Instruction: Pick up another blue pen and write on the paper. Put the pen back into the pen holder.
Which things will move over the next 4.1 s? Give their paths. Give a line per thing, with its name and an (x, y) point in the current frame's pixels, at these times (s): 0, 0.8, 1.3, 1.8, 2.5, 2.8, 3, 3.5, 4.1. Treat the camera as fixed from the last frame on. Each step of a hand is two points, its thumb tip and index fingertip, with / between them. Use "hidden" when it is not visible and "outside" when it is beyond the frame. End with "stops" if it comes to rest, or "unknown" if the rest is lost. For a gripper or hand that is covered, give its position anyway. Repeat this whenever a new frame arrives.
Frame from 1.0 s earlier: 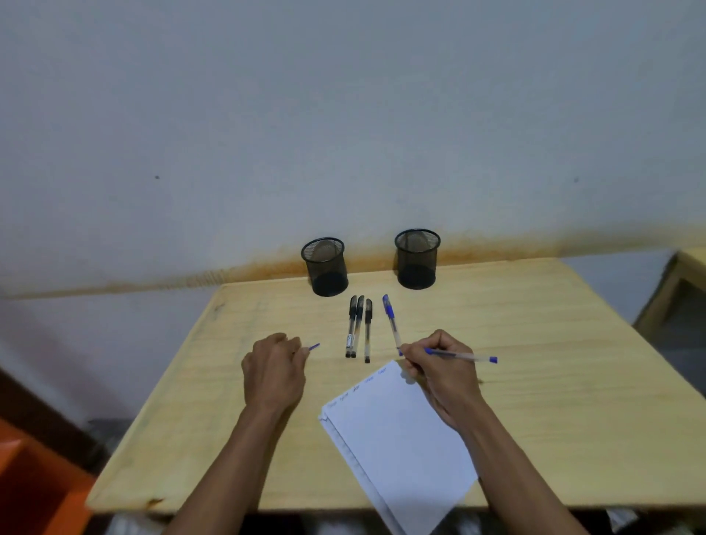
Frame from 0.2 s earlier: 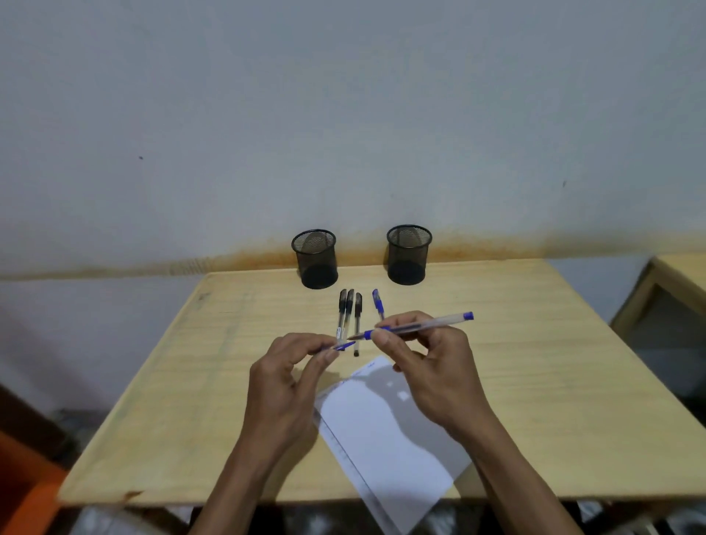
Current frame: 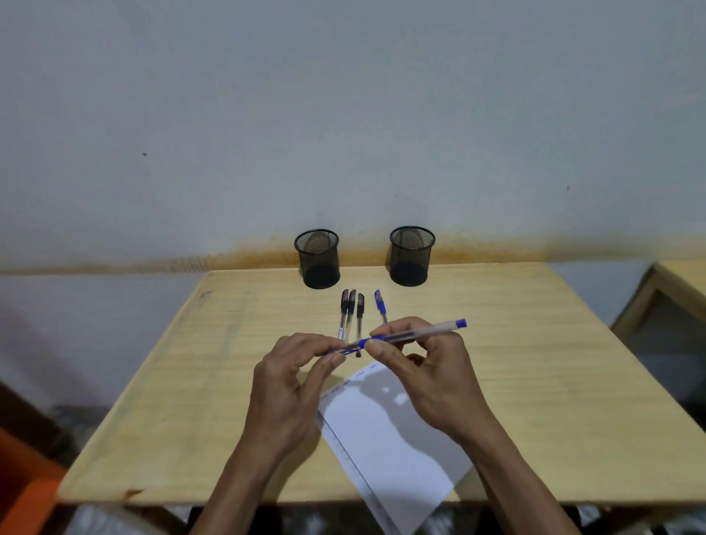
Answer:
blue pen: (406, 335) (379, 332) (382, 331) (410, 316) (398, 312) (393, 301) (400, 288) (422, 208) (410, 250)
blue pen: (384, 315) (384, 315) (384, 315) (384, 315) (389, 302) (389, 298) (396, 285) (418, 204) (406, 247)
bunch of black pens: (351, 319) (351, 319) (351, 319) (351, 319) (356, 312) (346, 305) (348, 278) (300, 204) (309, 235)
blue pen cap: (346, 350) (332, 348) (345, 328) (402, 298) hidden hidden hidden hidden hidden
left hand: (335, 355)/(344, 346) (328, 351)/(334, 342) (342, 338)/(339, 313) (336, 336)/(324, 317) (364, 316)/(348, 306) (356, 311)/(349, 303) (354, 278)/(354, 279) (310, 189)/(323, 197) (327, 227)/(311, 220)
right hand: (369, 344)/(370, 340) (391, 324)/(412, 285) (381, 336)/(383, 328) (410, 306)/(412, 317) (394, 319)/(403, 304) (399, 312)/(404, 302) (401, 291)/(406, 296) (413, 196)/(411, 215) (400, 226)/(426, 213)

